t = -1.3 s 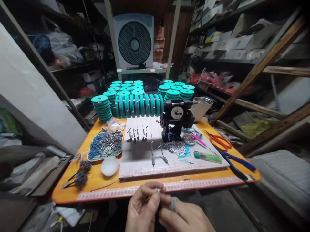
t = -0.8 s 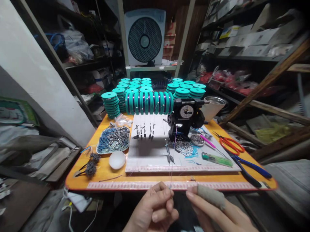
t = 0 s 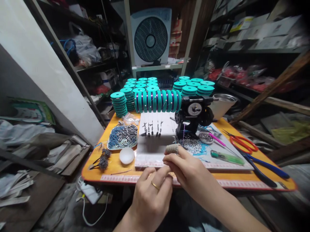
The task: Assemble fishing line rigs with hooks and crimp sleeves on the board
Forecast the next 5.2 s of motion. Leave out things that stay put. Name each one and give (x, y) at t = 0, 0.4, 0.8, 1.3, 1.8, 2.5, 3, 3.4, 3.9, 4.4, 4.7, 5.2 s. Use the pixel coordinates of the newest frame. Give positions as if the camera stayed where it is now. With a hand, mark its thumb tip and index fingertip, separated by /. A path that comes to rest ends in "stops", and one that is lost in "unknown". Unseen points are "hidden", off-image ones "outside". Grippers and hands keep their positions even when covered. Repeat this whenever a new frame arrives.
fishing line rig with gray sinker: (167, 153) (162, 152) (162, 155) (173, 155) (167, 155) (180, 154) (174, 157) (177, 158) (180, 156) stops
left hand: (167, 180)/(176, 182) (172, 178)/(169, 184) (167, 184)/(173, 190) (175, 184)/(178, 192) (181, 183)/(183, 186) (171, 185)/(180, 192) (181, 183)/(179, 191) (186, 180)/(178, 188) (183, 192)/(197, 196) (188, 182)/(181, 191) (179, 184)/(186, 190) (185, 186)/(180, 195)
right hand: (170, 161)/(164, 164) (175, 184)/(175, 184) (183, 191)/(177, 197) (188, 166)/(181, 160) (198, 191)/(188, 187) (190, 184)/(177, 182) (192, 180)/(175, 172) (188, 190)/(181, 192) (185, 167)/(179, 169) (187, 191)/(188, 193) (193, 172)/(184, 177) (187, 192)/(187, 194)

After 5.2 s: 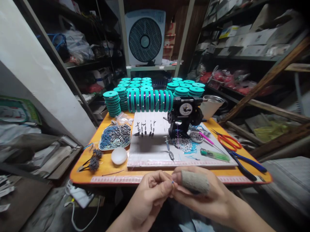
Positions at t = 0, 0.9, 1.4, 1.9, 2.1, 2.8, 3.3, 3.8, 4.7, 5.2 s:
left hand: (175, 183)/(170, 192) (177, 183)/(171, 191) (179, 185)/(174, 194) (176, 187)/(178, 194) (176, 181)/(173, 193) (175, 187)/(176, 195) (178, 186)/(174, 196) (176, 191)/(183, 197) (177, 187)/(178, 195) (181, 189)/(180, 199)
right hand: (177, 189)/(176, 191) (193, 180)/(180, 177) (182, 196)/(181, 204) (188, 175)/(179, 169) (179, 190)/(178, 186) (186, 177)/(178, 177) (177, 191)/(180, 194) (184, 169)/(177, 170) (187, 187)/(181, 196) (197, 198)/(197, 197)

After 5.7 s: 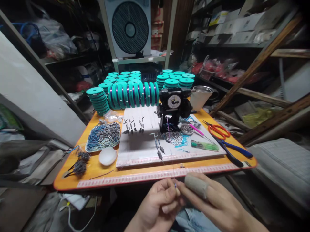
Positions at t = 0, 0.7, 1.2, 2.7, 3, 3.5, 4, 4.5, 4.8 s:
fishing line rig with gray sinker: (159, 155) (157, 153) (155, 142) (158, 149) stops
left hand: (176, 187)/(175, 193) (161, 189)/(171, 193) (150, 188)/(161, 189) (153, 168)/(157, 168) (160, 168)/(160, 171) (160, 175)/(162, 177) (159, 175)/(162, 175) (149, 168)/(150, 173) (148, 182)/(148, 178)
right hand: (196, 199)/(177, 188) (188, 190)/(185, 186) (159, 167)/(150, 170) (169, 178)/(164, 182) (170, 172)/(166, 175) (167, 170)/(164, 171) (167, 170)/(163, 171) (164, 173)/(158, 172) (165, 174)/(159, 175)

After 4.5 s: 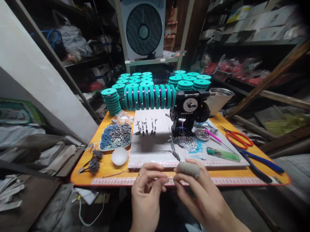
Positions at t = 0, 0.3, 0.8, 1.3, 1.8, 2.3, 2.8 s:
fishing line rig with gray sinker: (174, 155) (175, 155) (173, 155) (173, 156) (153, 165) (156, 161) (160, 162)
left hand: (164, 174)/(166, 179) (163, 188)/(163, 185) (172, 198)/(181, 198) (169, 194)/(171, 196) (133, 184)/(129, 184) (112, 193)/(121, 187) (151, 193)/(152, 197)
right hand: (181, 181)/(174, 179) (182, 183)/(175, 183) (183, 190)/(177, 190) (186, 193)/(182, 201) (150, 196)/(144, 203) (153, 190)/(146, 194) (161, 192)/(158, 194)

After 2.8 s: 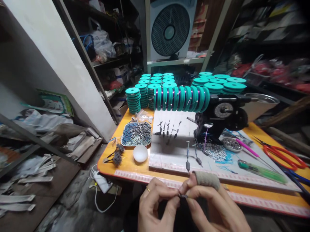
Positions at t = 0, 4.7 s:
fishing line rig with gray sinker: (188, 166) (171, 140)
left hand: (177, 195)/(179, 200) (157, 183)/(162, 212)
right hand: (190, 197)/(188, 199) (188, 184)/(169, 160)

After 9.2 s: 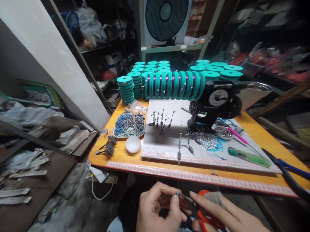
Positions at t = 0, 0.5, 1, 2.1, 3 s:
fishing line rig with gray sinker: (179, 155) (181, 156) (166, 144) (177, 130) (182, 131)
left hand: (181, 192)/(180, 197) (182, 194)/(181, 198) (159, 178)/(161, 172) (150, 150)/(155, 137) (181, 141)/(180, 131)

